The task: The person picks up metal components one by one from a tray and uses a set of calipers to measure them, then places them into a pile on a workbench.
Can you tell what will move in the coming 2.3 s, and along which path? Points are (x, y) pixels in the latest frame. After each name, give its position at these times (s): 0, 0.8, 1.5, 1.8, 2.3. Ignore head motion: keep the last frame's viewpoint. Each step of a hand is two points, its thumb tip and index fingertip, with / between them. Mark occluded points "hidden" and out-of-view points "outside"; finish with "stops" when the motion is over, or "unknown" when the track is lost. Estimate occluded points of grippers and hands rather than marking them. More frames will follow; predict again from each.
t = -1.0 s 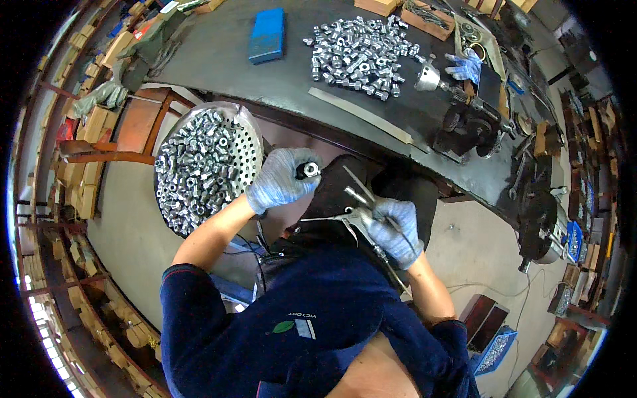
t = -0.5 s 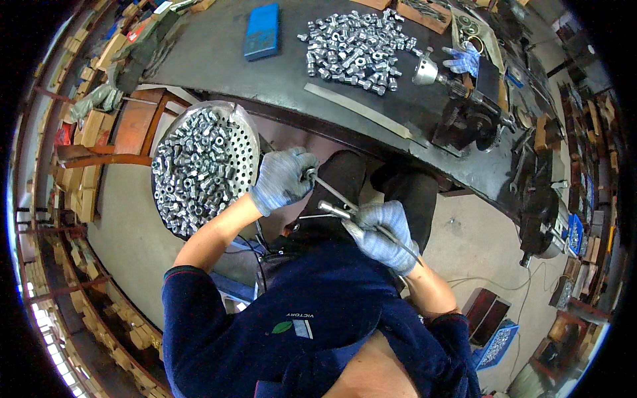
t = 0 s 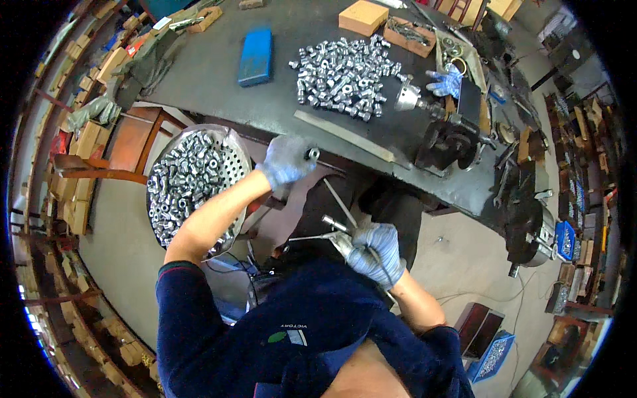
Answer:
shiny metal hex fitting: hidden hidden (213, 161) (236, 157) (297, 211)
thin metal file and cylindrical gauge: (351, 227) (351, 227) (345, 232) (339, 232) (344, 224)
left hand: (313, 158)/(312, 152) (242, 130)/(244, 120) (217, 162)/(207, 162) (219, 150)/(228, 136) (310, 221)/(320, 207)

